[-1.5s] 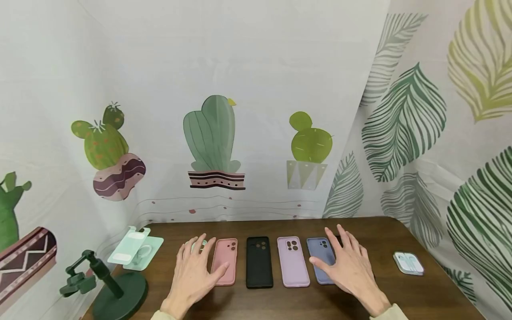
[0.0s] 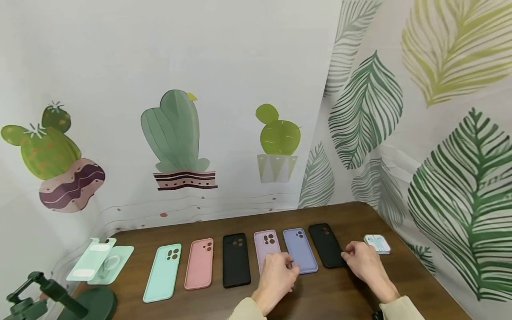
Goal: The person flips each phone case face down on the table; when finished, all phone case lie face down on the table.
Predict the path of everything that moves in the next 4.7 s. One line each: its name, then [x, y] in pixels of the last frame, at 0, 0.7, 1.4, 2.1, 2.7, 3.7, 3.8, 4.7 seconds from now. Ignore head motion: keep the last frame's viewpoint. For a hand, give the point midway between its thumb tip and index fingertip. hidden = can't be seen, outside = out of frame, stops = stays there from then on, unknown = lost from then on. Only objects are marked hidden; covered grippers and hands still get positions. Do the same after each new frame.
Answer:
black phone case: [326, 245] [326, 245] [331, 245] [335, 243] [337, 243] [330, 245] [330, 244] [337, 247]
left hand: [298, 266] [326, 260] [328, 257] [330, 259] [340, 245] [335, 247] [333, 250] [331, 258]
right hand: [346, 254] [348, 259] [350, 261] [354, 256] [349, 252] [346, 264] [346, 265] [353, 263]

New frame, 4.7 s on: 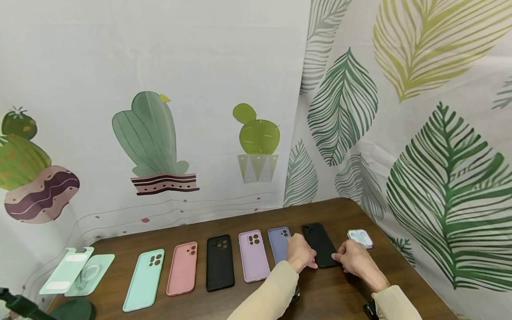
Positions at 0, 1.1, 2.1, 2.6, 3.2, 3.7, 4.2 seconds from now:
left hand: [314, 256] [290, 255] [276, 259] [275, 258] [275, 261] [283, 260] [295, 258]
right hand: [337, 259] [319, 255] [300, 264] [303, 265] [303, 265] [304, 262] [305, 260]

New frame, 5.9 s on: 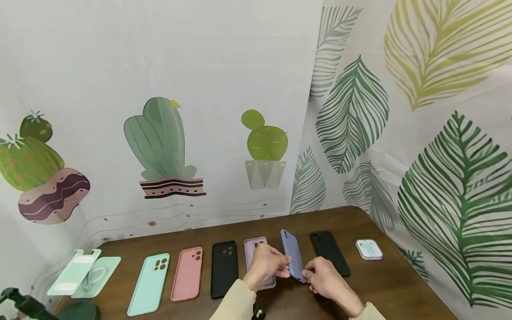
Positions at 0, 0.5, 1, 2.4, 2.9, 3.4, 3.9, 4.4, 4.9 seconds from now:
left hand: [293, 263] [291, 269] [288, 273] [253, 272] [249, 279] [248, 279] [248, 279] [258, 276] [268, 271]
right hand: [305, 276] [311, 275] [312, 274] [280, 273] [272, 280] [275, 280] [278, 280] [276, 273] [275, 270]

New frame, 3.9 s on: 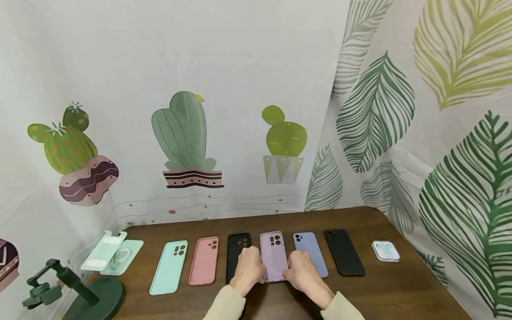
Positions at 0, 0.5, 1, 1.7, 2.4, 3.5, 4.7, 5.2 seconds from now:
left hand: [263, 271] [272, 269] [282, 265] [282, 260] [272, 260] [265, 273] [228, 263] [228, 268]
right hand: [291, 275] [290, 268] [290, 265] [284, 261] [284, 276] [290, 275] [264, 271] [253, 275]

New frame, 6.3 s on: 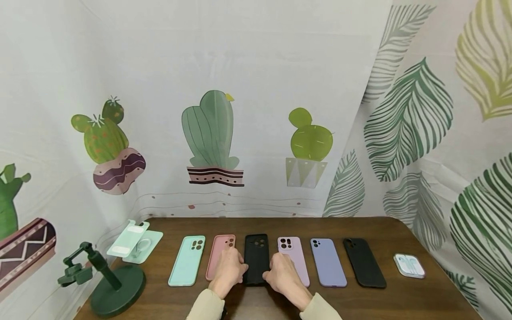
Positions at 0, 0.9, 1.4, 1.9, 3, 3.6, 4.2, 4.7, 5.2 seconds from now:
left hand: [247, 267] [258, 265] [261, 265] [264, 265] [247, 260] [246, 269] [246, 272] [245, 264] [222, 257]
right hand: [271, 276] [270, 267] [267, 263] [264, 263] [262, 276] [265, 275] [266, 276] [266, 266] [247, 266]

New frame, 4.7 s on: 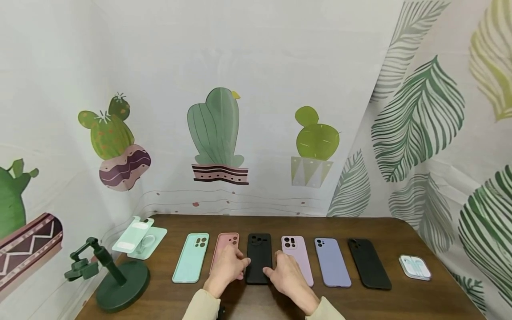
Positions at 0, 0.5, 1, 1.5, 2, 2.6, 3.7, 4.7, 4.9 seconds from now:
left hand: [249, 263] [226, 255] [214, 259] [212, 264] [213, 266] [221, 265] [226, 257] [212, 261] [211, 264]
right hand: [270, 264] [250, 265] [235, 267] [236, 271] [236, 272] [230, 266] [229, 271] [229, 278] [231, 278]

